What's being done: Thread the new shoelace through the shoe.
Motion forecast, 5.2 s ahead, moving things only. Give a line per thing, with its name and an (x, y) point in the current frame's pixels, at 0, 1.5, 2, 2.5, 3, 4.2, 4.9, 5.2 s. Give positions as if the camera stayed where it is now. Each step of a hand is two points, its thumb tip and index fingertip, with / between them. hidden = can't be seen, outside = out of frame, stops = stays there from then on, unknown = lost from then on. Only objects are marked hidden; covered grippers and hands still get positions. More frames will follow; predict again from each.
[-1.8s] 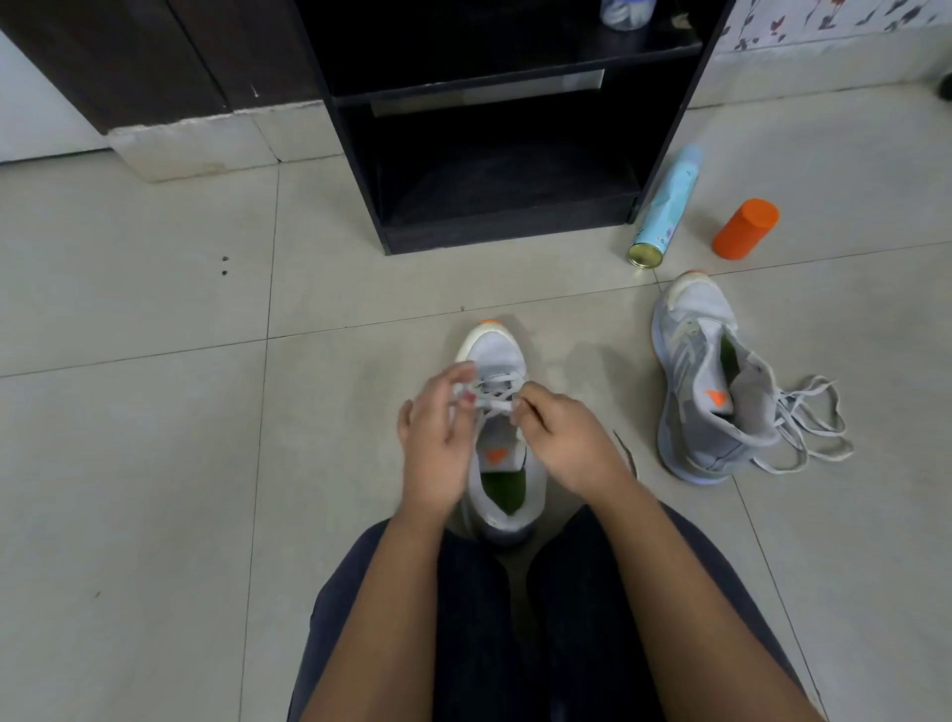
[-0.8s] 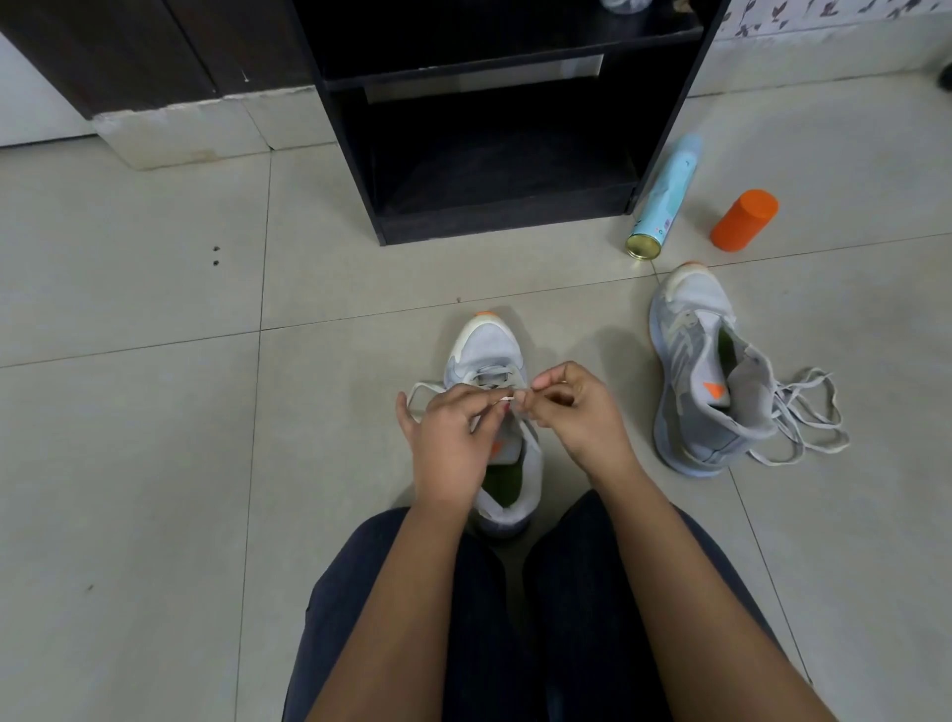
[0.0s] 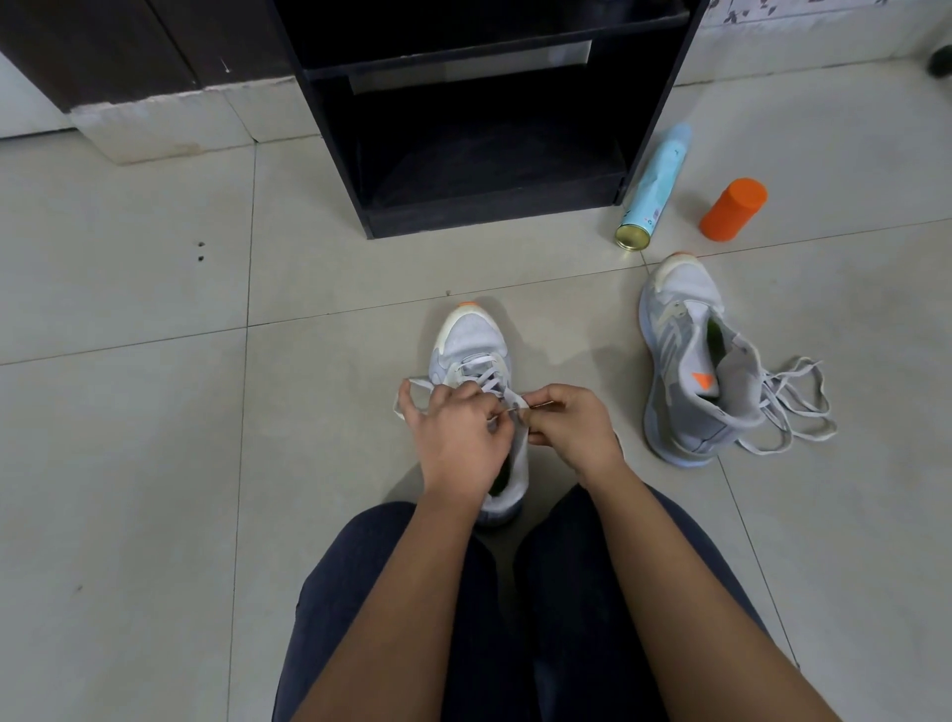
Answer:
white shoelace: (491, 381) (503, 388) (503, 388) (500, 387) (496, 383) (545, 376) (559, 399) (574, 375)
left hand: (502, 416)/(501, 430) (457, 419)/(448, 414) (456, 417)/(447, 414) (460, 403)/(454, 401) (476, 402)/(473, 373) (525, 373)/(538, 390) (535, 385)/(555, 390) (566, 376)/(576, 385)
right hand: (520, 418)/(514, 408) (625, 406)/(630, 409) (623, 419)/(620, 421) (541, 394)/(541, 404) (519, 383)/(511, 386) (561, 346)/(534, 345) (592, 344)/(553, 340) (577, 342)/(546, 342)

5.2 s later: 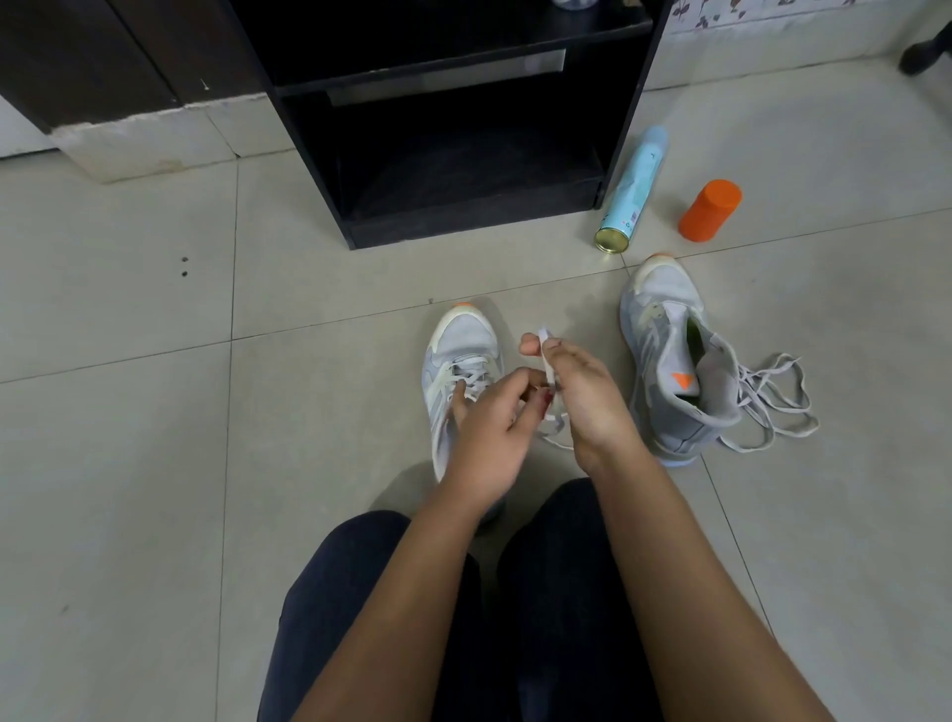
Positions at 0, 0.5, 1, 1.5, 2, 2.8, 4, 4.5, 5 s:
white shoelace: (549, 380) (497, 391) (493, 411) (465, 397) (463, 396) (465, 405) (447, 409) (457, 403) (461, 397)
left hand: (540, 382)/(551, 390) (496, 402)/(500, 413) (457, 411)/(452, 407) (433, 418)/(445, 429) (428, 421)/(445, 424) (387, 406)/(397, 404) (348, 402)/(361, 392) (383, 410)/(394, 406) (435, 416)/(442, 418)
right hand: (552, 347)/(521, 348) (494, 391)/(472, 387) (528, 373)/(513, 360) (460, 409)/(457, 410) (451, 421)/(445, 417) (491, 466)/(517, 450) (497, 462)/(519, 422) (502, 432)/(511, 414) (492, 415)/(490, 414)

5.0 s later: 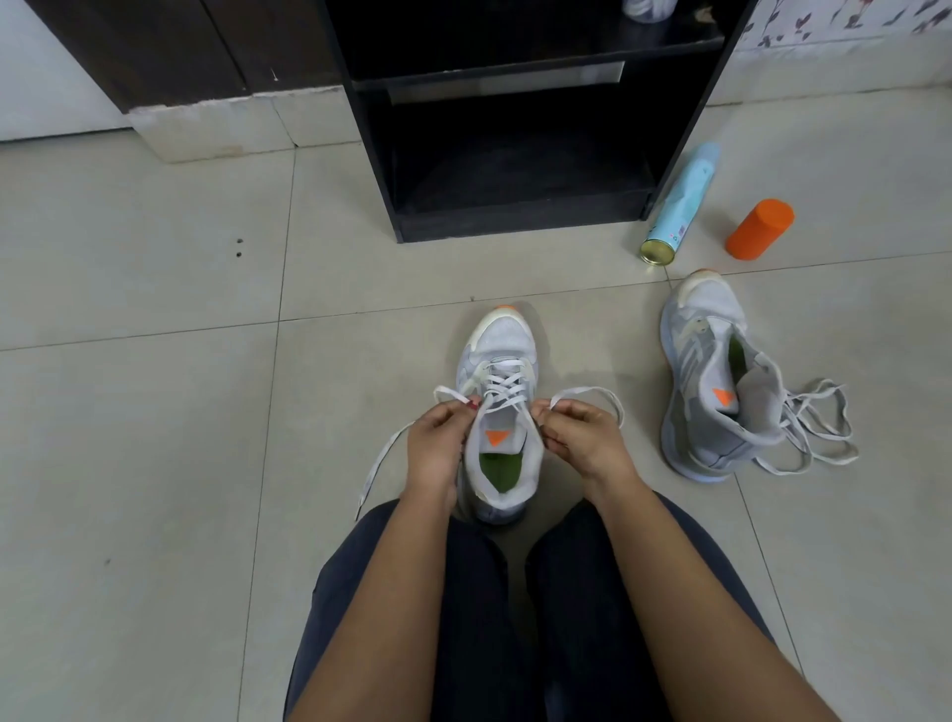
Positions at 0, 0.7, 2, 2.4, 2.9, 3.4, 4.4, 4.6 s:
white shoelace: (503, 393) (505, 393) (533, 422) (537, 420) (542, 398) (512, 400) (522, 369) (507, 381)
left hand: (476, 409)/(483, 411) (467, 403)/(478, 407) (427, 114)/(491, 129) (505, 11)/outside outside (416, 290)/(410, 273) (508, 375)/(516, 376) (494, 371)/(499, 367)
right hand: (531, 413)/(529, 412) (543, 401)/(539, 397) (584, 103)/(517, 120) (571, 61)/(566, 29) (564, 40)/(548, 15) (599, 292)/(593, 286) (516, 400)/(500, 411) (531, 408)/(517, 407)

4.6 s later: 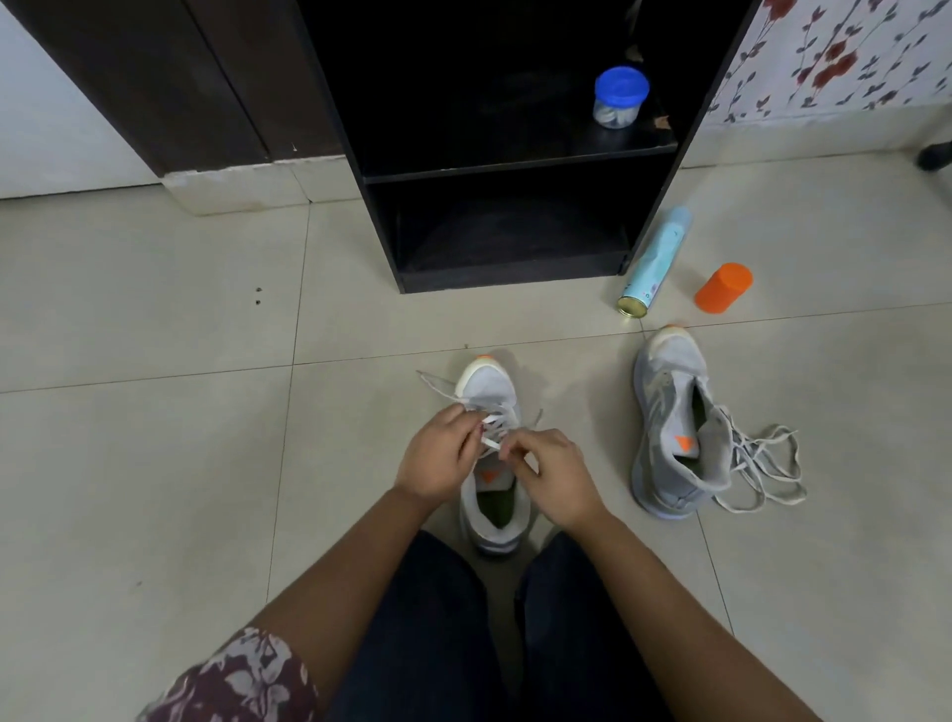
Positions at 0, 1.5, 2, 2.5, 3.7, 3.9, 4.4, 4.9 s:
left hand: (480, 425)/(485, 419) (465, 456)/(469, 452) (441, 447)/(448, 464) (472, 427)/(491, 427) (483, 442)/(485, 431) (488, 449)/(479, 445) (487, 448)/(476, 446) (450, 447)/(454, 451)
right hand: (511, 458)/(498, 456) (511, 453)/(519, 452) (544, 439)/(547, 460) (505, 428)/(489, 429) (496, 435)/(490, 439) (504, 427)/(500, 432) (490, 449)/(493, 452) (537, 459)/(543, 459)

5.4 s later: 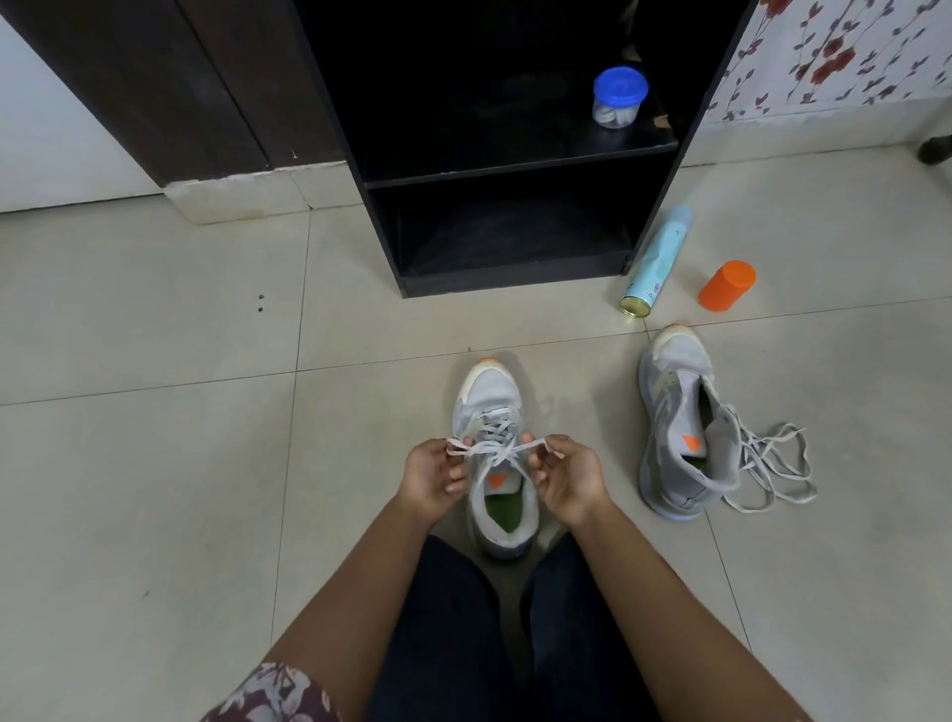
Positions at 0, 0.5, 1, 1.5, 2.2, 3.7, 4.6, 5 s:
white sneaker with orange logo: (497, 460) (497, 460) (503, 454) (368, 397) (358, 417) stops
white shoelace: (497, 445) (499, 446) (359, 390) stops
white sneaker with orange logo: (686, 424) (686, 424) (686, 424) (686, 424) (685, 428) (532, 434) stops
white shoelace: (773, 464) (773, 464) (773, 464) (773, 464) (773, 464) (652, 488) (587, 468) (523, 691)
left hand: (451, 449)/(460, 448) (439, 442)/(451, 446) (480, 460)/(479, 462) (334, 405)/(344, 398) (501, 497)/(507, 468) (572, 460)/(577, 413) (413, 380)/(408, 441) (499, 442)/(516, 478)
right hand: (542, 447)/(549, 446) (548, 441)/(548, 441) (540, 483)/(531, 484) (520, 497)/(515, 481) (708, 459)/(742, 452) (636, 465)/(635, 472) (706, 437)/(695, 447) (631, 445)/(633, 391)

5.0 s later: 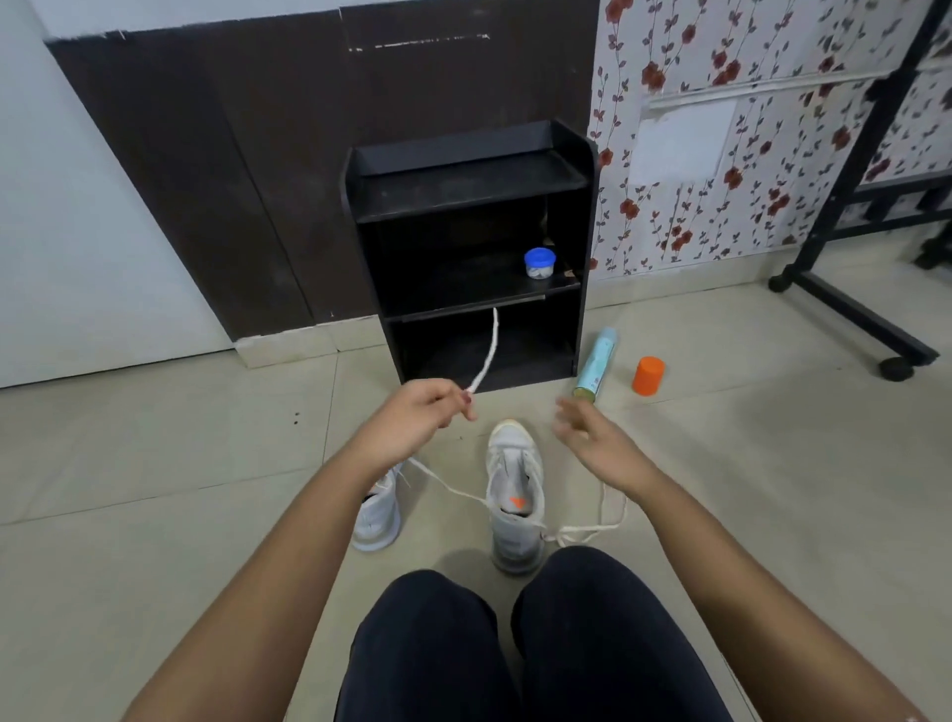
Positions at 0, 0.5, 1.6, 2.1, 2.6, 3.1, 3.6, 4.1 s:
white shoelace: (483, 499) (514, 472) (489, 534) (496, 540) (502, 530) (491, 543) (498, 520) (500, 529)
left hand: (466, 391)/(477, 415) (480, 461)/(492, 478) (415, 477)/(413, 481) (444, 484)/(448, 496) (444, 495)/(449, 509) (453, 498)/(450, 512) (468, 488)/(480, 505) (493, 498)/(506, 517)
right hand: (553, 426)/(555, 402) (547, 467)/(529, 466) (578, 512)/(584, 533) (575, 522)/(571, 525) (590, 523)/(577, 521) (561, 523)/(554, 520) (566, 516)/(547, 509) (532, 518)/(529, 510)

